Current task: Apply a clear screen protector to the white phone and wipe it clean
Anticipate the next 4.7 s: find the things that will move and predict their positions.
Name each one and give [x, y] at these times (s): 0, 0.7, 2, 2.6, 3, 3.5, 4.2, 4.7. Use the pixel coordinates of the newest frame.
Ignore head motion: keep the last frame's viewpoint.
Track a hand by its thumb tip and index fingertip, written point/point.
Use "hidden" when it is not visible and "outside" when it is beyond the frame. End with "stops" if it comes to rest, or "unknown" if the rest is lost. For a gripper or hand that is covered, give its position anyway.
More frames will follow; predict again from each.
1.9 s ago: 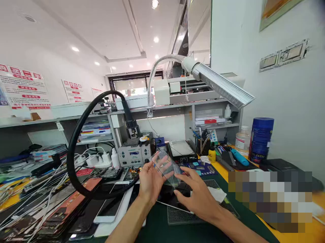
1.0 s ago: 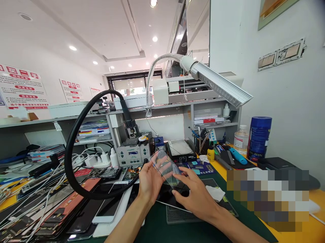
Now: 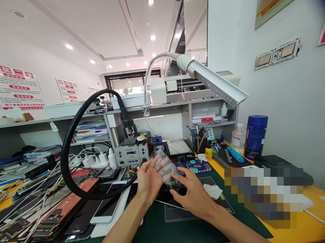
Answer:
clear screen protector: [166, 169] [167, 167] [169, 162] [170, 164] [167, 171] [166, 172] [165, 174] [168, 181]
left hand: [152, 159]/[159, 153] [163, 164]/[171, 166] [175, 172]/[176, 173] [175, 172]/[175, 169] [159, 160]/[162, 160] [151, 156]/[154, 162] [152, 156]/[160, 157] [161, 169]/[160, 166]
right hand: [174, 190]/[171, 174] [176, 186]/[173, 171] [181, 171]/[179, 173] [180, 174]/[180, 178] [178, 179]/[178, 183] [177, 180]/[178, 186] [178, 181]/[180, 186] [183, 181]/[186, 186]

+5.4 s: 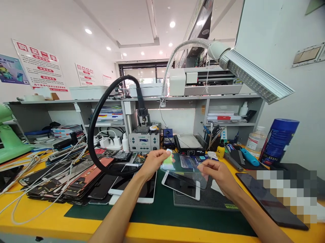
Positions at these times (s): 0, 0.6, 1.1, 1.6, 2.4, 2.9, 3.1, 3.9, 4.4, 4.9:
clear screen protector: [184, 171] [187, 172] [191, 176] [189, 168] [151, 155] [184, 166] [183, 168] [190, 141] [200, 136] [206, 136]
left hand: [171, 152]/[169, 162] [171, 151]/[170, 165] [181, 170]/[176, 175] [180, 165]/[176, 169] [139, 146]/[140, 145] [167, 155]/[168, 155] [168, 154]/[169, 155] [170, 153]/[172, 157] [191, 150]/[191, 143] [190, 147]/[189, 142]
right hand: [199, 166]/[201, 173] [201, 165]/[203, 171] [203, 159]/[199, 163] [204, 162]/[200, 161] [202, 162]/[199, 167] [203, 164]/[195, 155] [201, 169]/[195, 168] [203, 146]/[203, 144] [213, 143]/[213, 140] [218, 142]/[217, 139]

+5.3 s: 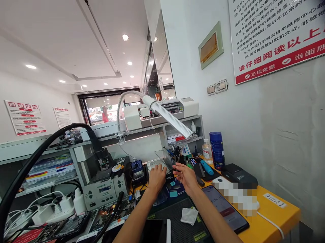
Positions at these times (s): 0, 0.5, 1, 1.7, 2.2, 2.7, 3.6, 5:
clear screen protector: [167, 162] [166, 163] [164, 166] [163, 169] [157, 168] [157, 169] [156, 170] [160, 168]
left hand: [166, 174]/[165, 169] [167, 177]/[165, 172] [163, 181]/[161, 176] [157, 185]/[158, 178] [132, 207]/[135, 202] [133, 209]/[136, 203] [135, 211]/[137, 205] [131, 209]/[134, 209]
right hand: [176, 166]/[176, 163] [176, 167]/[175, 164] [173, 169]/[173, 166] [170, 172]/[170, 170] [163, 170]/[164, 168] unknown

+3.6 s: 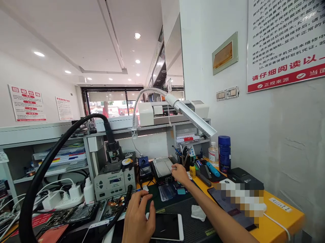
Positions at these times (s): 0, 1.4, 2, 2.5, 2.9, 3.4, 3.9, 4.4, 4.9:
clear screen protector: [165, 167] [167, 166] [168, 166] [169, 166] [168, 166] [171, 157] [166, 159] [169, 167] [164, 171]
white phone: [164, 227] [164, 227] [164, 227] [164, 227] [164, 227] [164, 227] [164, 227] [166, 226] [175, 226]
left hand: [152, 202]/[153, 197] [145, 201]/[147, 202] [147, 201]/[147, 203] [148, 202]/[148, 203] [148, 201]/[148, 204] [143, 201]/[145, 202] [140, 206]/[144, 204] [147, 207]/[147, 204] [157, 207]/[157, 204]
right hand: [170, 169]/[171, 167] [175, 166]/[177, 164] [179, 166]/[178, 169] [178, 168]/[180, 169] [179, 164]/[180, 170] [181, 158]/[180, 160] [178, 160]/[179, 164] [182, 167]/[182, 170] [181, 171]/[179, 173]

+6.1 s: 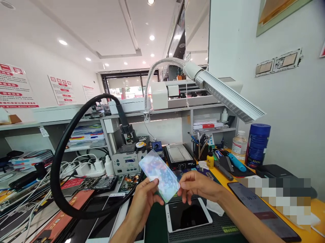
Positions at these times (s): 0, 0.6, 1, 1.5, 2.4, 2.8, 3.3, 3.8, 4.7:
clear screen protector: [159, 175] [166, 182] [172, 186] [173, 182] [177, 186] [176, 181] [177, 178] stops
clear backing film: hidden [158, 174] [157, 173] [150, 168] [153, 173] [158, 174] [151, 178] [138, 187] [123, 201]
left hand: [160, 178]/[163, 178] [164, 185]/[166, 190] [164, 190]/[169, 192] [159, 177]/[162, 180] [166, 183]/[165, 183] [157, 179]/[161, 181] [139, 176]/[147, 180] [122, 188]/[129, 191] [123, 219]/[122, 215]
right hand: [182, 185]/[181, 189] [171, 190]/[172, 196] [166, 202]/[164, 207] [175, 184]/[174, 164] [175, 195]/[171, 175] [179, 192]/[174, 174] [183, 189]/[178, 172] [185, 188]/[180, 171] [186, 187]/[181, 176]

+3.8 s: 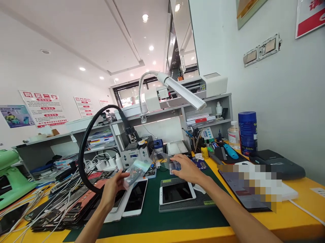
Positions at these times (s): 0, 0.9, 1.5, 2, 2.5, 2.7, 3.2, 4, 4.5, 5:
clear screen protector: [167, 162] [168, 164] [167, 163] [170, 174] [174, 184] [173, 184] [172, 179] [172, 184] stops
clear backing film: [137, 172] [126, 181] [121, 177] stops
white cleaning wipe: [200, 186] [200, 186] [200, 186] [200, 186] [200, 186] [200, 186] [197, 185] [188, 166] [188, 166] hidden
left hand: [123, 170]/[130, 175] [124, 191]/[125, 190] [127, 186]/[128, 185] [139, 188]/[140, 183] [163, 194]/[164, 177] [163, 194]/[165, 177] [159, 186]/[158, 170] [161, 192]/[162, 173] [163, 196]/[163, 177] [164, 196]/[164, 178]
right hand: [173, 171]/[170, 159] [173, 170]/[171, 163] [173, 170]/[171, 163] [182, 183]/[175, 171] [187, 190]/[178, 176] [186, 190]/[177, 175] [202, 192]/[201, 185] [193, 160]/[197, 164] [190, 197]/[181, 170] [189, 195]/[182, 175]

